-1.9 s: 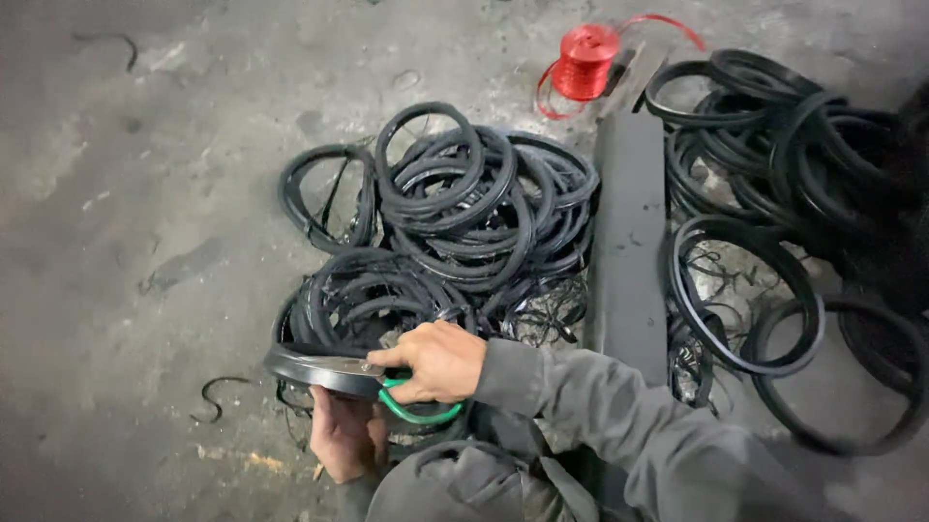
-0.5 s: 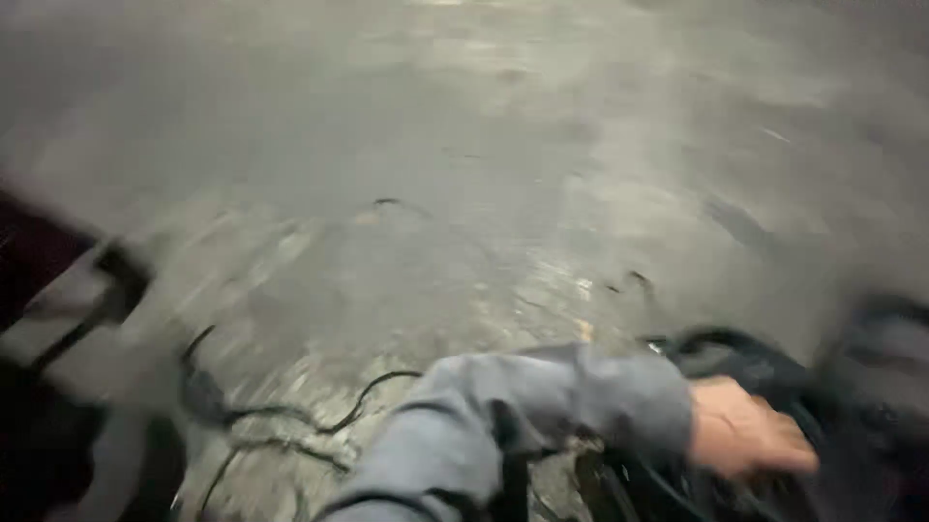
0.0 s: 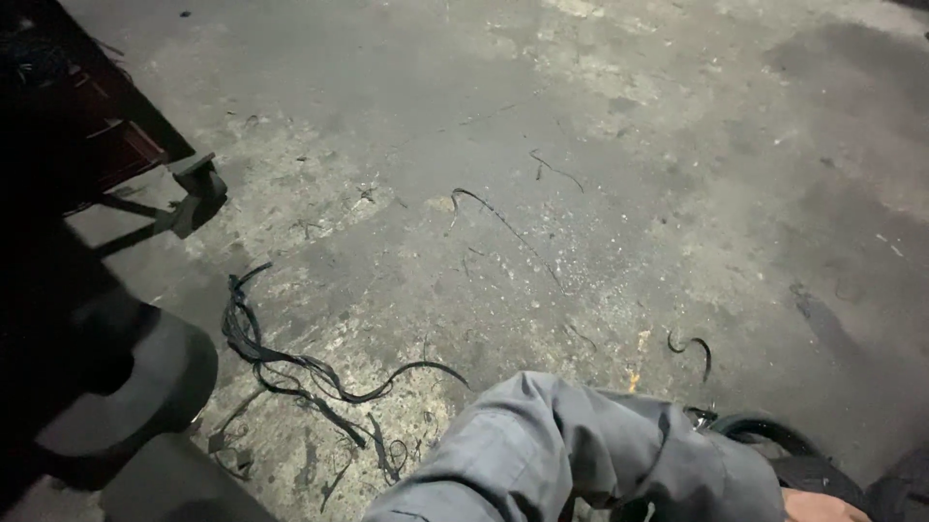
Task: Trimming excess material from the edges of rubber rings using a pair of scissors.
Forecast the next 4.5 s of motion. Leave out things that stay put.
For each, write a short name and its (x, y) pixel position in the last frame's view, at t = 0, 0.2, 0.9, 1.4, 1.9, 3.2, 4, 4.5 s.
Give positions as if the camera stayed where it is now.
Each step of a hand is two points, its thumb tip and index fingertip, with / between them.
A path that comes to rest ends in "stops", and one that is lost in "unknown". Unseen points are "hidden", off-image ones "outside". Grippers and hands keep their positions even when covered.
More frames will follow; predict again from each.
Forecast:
black rubber ring: (786, 453) (773, 450) outside outside hidden hidden hidden hidden

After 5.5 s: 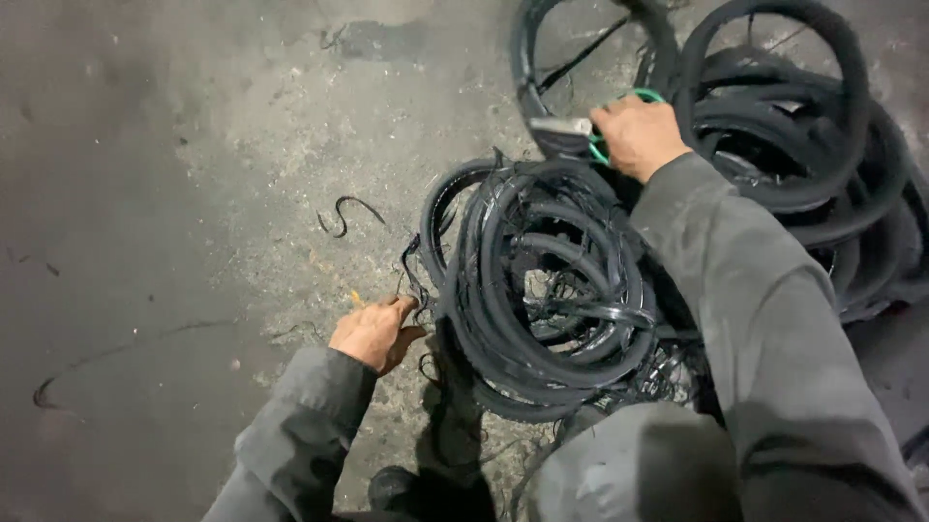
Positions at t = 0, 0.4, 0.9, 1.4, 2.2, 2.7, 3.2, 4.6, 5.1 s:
green-handled scissors: (598, 130) (752, 52) (600, 154) (560, 214) (648, 198) (646, 186) (637, 215) (605, 294) (597, 299)
black rubber ring with ragged edge: (592, 70) (652, 81) (574, 240) (500, 244) (534, 248) (547, 250) (558, 265) (470, 213) (463, 223)
left hand: (422, 330)/(412, 306) (446, 298)/(428, 265) (512, 236)/(446, 193) (391, 190)/(376, 179) (385, 210)/(371, 181) (466, 233)/(410, 218) (513, 265)/(572, 254) (361, 202)/(424, 175) (353, 220)/(418, 196)
right hand: (608, 136)/(600, 114) outside (603, 237)/(579, 185) (537, 313)/(533, 208) (600, 296)/(606, 213) (598, 287)/(636, 204) (607, 289)/(625, 218) (593, 359)/(586, 293) (585, 370)/(579, 301)

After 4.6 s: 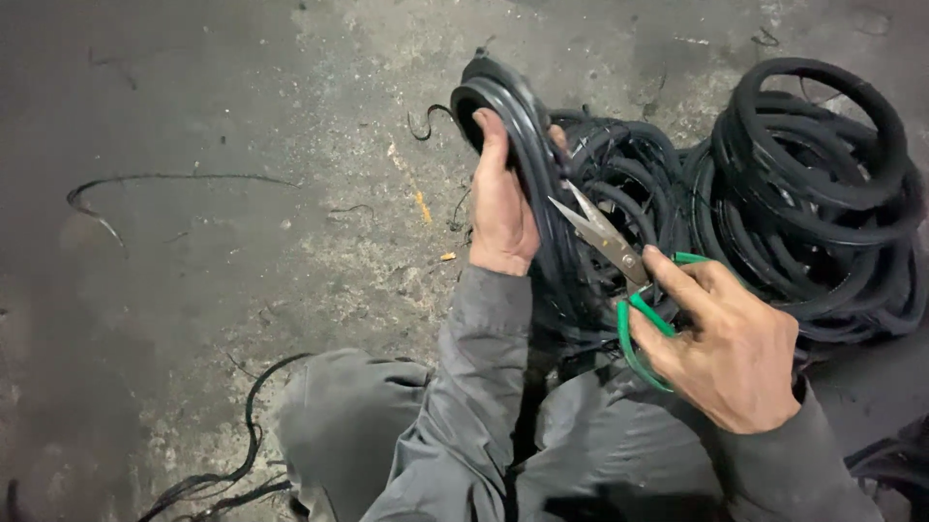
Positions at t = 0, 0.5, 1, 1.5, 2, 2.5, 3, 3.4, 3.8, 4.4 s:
black rubber ring with ragged edge: (531, 181) (519, 186) (525, 191) (531, 192) (537, 195) (542, 199) (545, 202) (552, 206) (533, 208) (537, 213)
left hand: (478, 116)/(537, 117) (461, 130)/(527, 131) (475, 138)/(538, 137) (483, 140)/(544, 141) (496, 145)/(555, 145) (510, 153)/(562, 148) (519, 163)/(570, 163) (529, 168)/(576, 163) (464, 149)/(545, 148) (474, 174)/(552, 177)
right hand: (628, 308)/(647, 249) (618, 316)/(640, 253) (610, 313)/(635, 248) (613, 313)/(636, 248) (620, 312)/(644, 251) (623, 314)/(646, 252) (628, 312)/(648, 254) (631, 310)/(654, 256) (618, 323)/(639, 268) (622, 327)/(650, 262)

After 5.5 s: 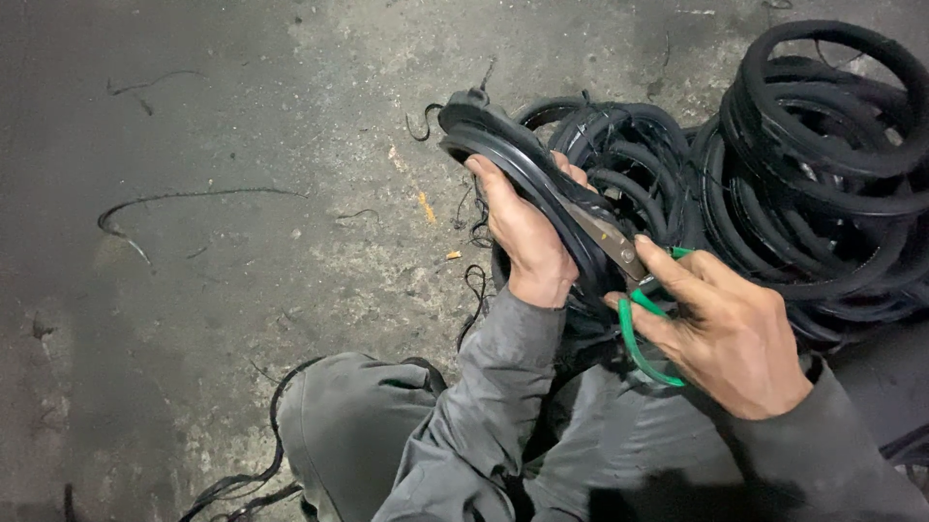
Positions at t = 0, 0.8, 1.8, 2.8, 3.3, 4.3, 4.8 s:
green-handled scissors: (633, 273) (645, 265) (635, 262) (633, 262) (637, 260) (653, 266) (652, 264)
black rubber ring with ragged edge: (534, 199) (552, 206) (526, 191) (537, 192) (549, 197) (556, 190) (562, 197)
left hand: (465, 164)/(543, 158) (514, 166)/(568, 142) (446, 153)/(498, 112) (474, 153)/(520, 122) (493, 155)/(543, 127) (471, 126)/(548, 122) (495, 140)/(570, 140)
right hand: (626, 315)/(617, 296) (634, 301)/(654, 242) (620, 298)/(645, 230) (618, 302)/(615, 264) (632, 302)/(619, 285) (639, 300)/(663, 238) (637, 299)/(644, 275)

